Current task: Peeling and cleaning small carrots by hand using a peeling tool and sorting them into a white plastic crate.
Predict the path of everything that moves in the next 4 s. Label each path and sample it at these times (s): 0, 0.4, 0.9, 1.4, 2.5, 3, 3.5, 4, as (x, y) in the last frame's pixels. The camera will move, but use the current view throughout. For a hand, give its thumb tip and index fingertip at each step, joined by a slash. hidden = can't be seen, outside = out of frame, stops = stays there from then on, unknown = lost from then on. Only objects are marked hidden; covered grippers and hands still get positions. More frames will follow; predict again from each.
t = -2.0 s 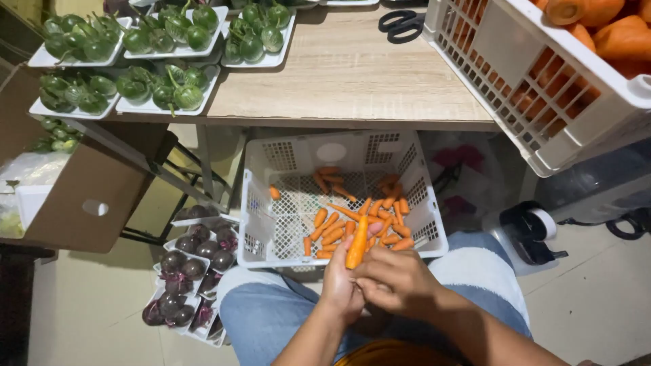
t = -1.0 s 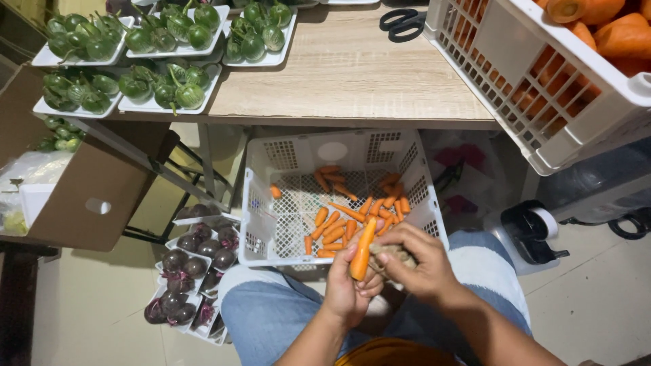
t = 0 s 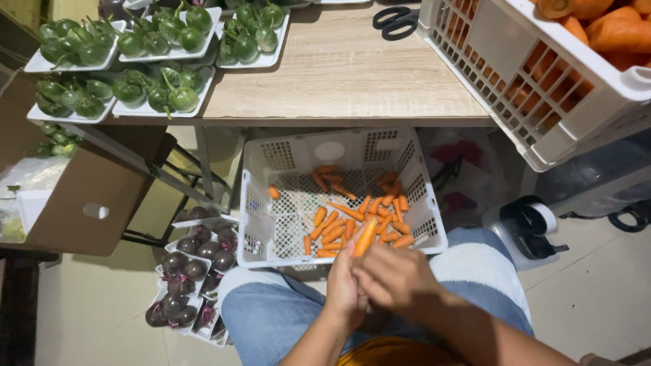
short tapered carrot: (365, 238) (361, 235) (359, 246) (364, 252) (363, 247) (364, 240) (369, 257) (362, 242)
crumpled brown cloth: (390, 253) (397, 241) (406, 225) (388, 240) (395, 237) (394, 235) (394, 234) hidden
left hand: (351, 242)/(368, 224) (347, 239)/(362, 241) (351, 244)/(378, 225) (354, 239)/(377, 224) (356, 239)/(376, 219) (355, 246)/(370, 222) (363, 248)/(381, 247) (344, 242)/(373, 228)
right hand: (360, 272)/(355, 267) (354, 265)/(351, 258) (400, 214)/(399, 212) (385, 227)/(381, 219) (392, 229)/(385, 220) (363, 274)/(355, 267) (392, 223)/(389, 219) (356, 279)/(348, 270)

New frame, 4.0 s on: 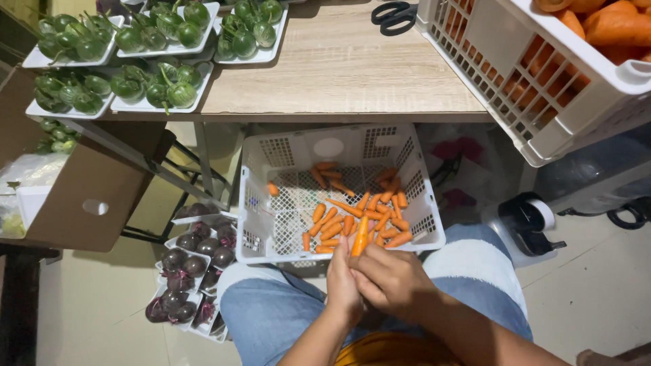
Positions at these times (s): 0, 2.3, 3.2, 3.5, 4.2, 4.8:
crumpled brown cloth: hidden (402, 254) (402, 249) (403, 252) (402, 248) (377, 235)
long thin pointed carrot: (345, 206) hidden hidden hidden hidden (361, 223)
right hand: (354, 274)/(345, 266) (414, 217)/(408, 215) (419, 218)/(409, 221) (421, 220)/(412, 220) (417, 217)/(407, 218) (375, 222)/(372, 217)

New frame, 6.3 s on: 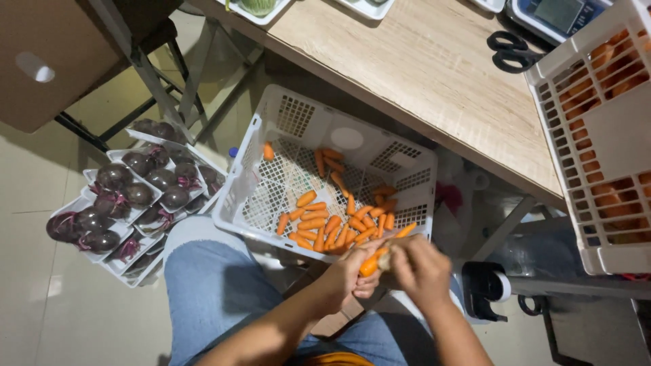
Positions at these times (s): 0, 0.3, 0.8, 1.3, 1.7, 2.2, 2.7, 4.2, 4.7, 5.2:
crumpled brown cloth: (387, 261) (428, 256) (421, 259) (412, 262) (405, 264) (396, 266) (407, 249) hidden (419, 247) hidden
long thin pointed carrot: (382, 254) (394, 257) (391, 253) (386, 249) (380, 246) (377, 238) (381, 250) (376, 242) (386, 250) (377, 246)
left hand: (373, 244)/(394, 235) (379, 250)/(407, 243) (382, 250)/(407, 235) (378, 247)/(397, 229) (367, 241)/(390, 227) (368, 234)/(393, 235) (372, 241)/(400, 234) (364, 239)/(386, 235) (378, 241)/(383, 270) (367, 241)/(380, 261)
right hand: (396, 248)/(393, 247) (453, 223)/(447, 221) (429, 235)/(430, 227) (393, 246)/(389, 243) (389, 243)/(384, 240) (390, 260)/(389, 253) (413, 233)/(413, 226) (359, 276)/(357, 272) (431, 233)/(426, 230) (383, 253)/(379, 250)

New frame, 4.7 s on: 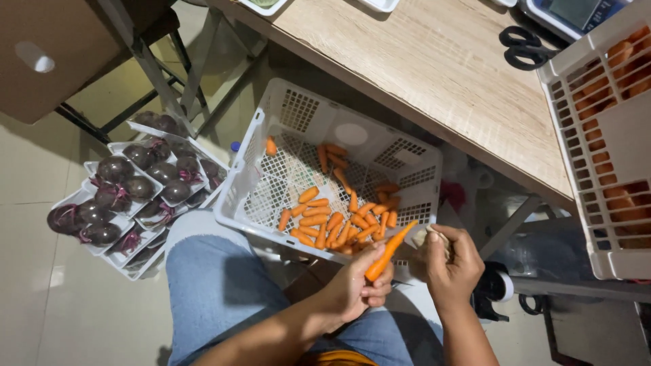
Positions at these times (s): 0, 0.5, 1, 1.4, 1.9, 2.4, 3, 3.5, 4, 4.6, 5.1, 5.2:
crumpled brown cloth: (422, 249) hidden hidden hidden hidden hidden hidden (422, 267) (406, 255) (399, 263) stops
long thin pointed carrot: (389, 251) (380, 247) (383, 254) (380, 254) (376, 247) (384, 245) (383, 253) (385, 264) outside hidden hidden hidden
left hand: (381, 242)/(385, 272) (369, 242)/(382, 262) (375, 245)/(398, 246) (372, 248)/(390, 236) (367, 244)/(386, 236) (371, 241)/(396, 234) (370, 250)/(391, 241) (368, 263)/(390, 254) outside outside (300, 183)/(301, 187) (296, 196)/(295, 193)
right hand: (435, 235)/(430, 231) (386, 254)/(381, 251) (400, 243)/(396, 238) (388, 257)/(385, 256) (371, 270)/(366, 271) (369, 275)/(364, 272) (375, 273)/(374, 274) (426, 240)/(423, 240) (411, 260)/(401, 248) (428, 249)/(419, 242) stops

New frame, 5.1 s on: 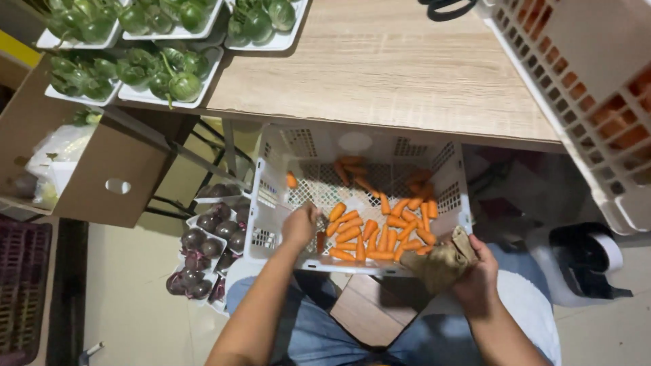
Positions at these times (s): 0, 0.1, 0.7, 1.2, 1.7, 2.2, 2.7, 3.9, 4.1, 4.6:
crumpled brown cloth: (440, 262) (442, 263) (444, 265) (440, 263) (430, 255) (414, 254) (394, 251) (403, 249) (411, 242) (409, 245)
bent bumpy carrot: (366, 186) (366, 186) (366, 186) (369, 200) (374, 217) (380, 244) (376, 249) (377, 254) (372, 243) (367, 253)
left hand: (315, 214)/(318, 216) (322, 224)/(322, 220) (347, 213)/(346, 197) (367, 199)/(370, 203) (395, 212)/(403, 215) (377, 238)/(396, 225) (367, 241)/(389, 227) (362, 255)/(394, 233) (356, 244)/(389, 229) (360, 244)/(382, 226)
right hand: (472, 236)/(453, 234) (473, 237)/(456, 235) (473, 242)/(459, 235) (465, 239)/(453, 234) (439, 237)/(436, 234) (390, 236)/(390, 235) (394, 236)/(391, 231) (409, 222)/(406, 217) (412, 227)/(408, 218) (377, 248)/(376, 235)

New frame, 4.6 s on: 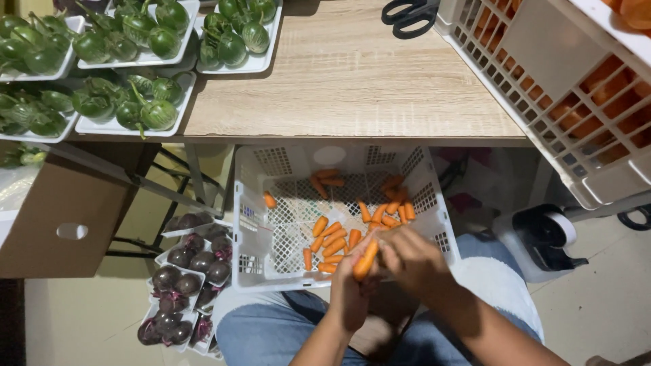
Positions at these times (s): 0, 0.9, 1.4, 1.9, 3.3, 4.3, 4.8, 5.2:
crumpled brown cloth: (408, 244) (404, 251) (397, 256) (389, 261) hidden hidden hidden (387, 265)
bent bumpy carrot: (366, 258) (367, 250) (367, 253) (375, 258) (374, 258) (370, 271) (362, 255) (372, 261)
left hand: (359, 250)/(375, 230) (362, 250)/(382, 224) (358, 251)/(374, 228) (369, 258)/(381, 229) (363, 260)/(379, 235) (364, 262)/(386, 235) (355, 259)/(371, 237) (373, 260)/(394, 241)
right hand: (378, 252)/(374, 239) (413, 231)/(408, 226) (379, 267)/(371, 258) (390, 238)/(382, 233) (384, 266)/(389, 270) (386, 249)/(380, 241) (368, 296)/(361, 291) (391, 248)/(387, 242)

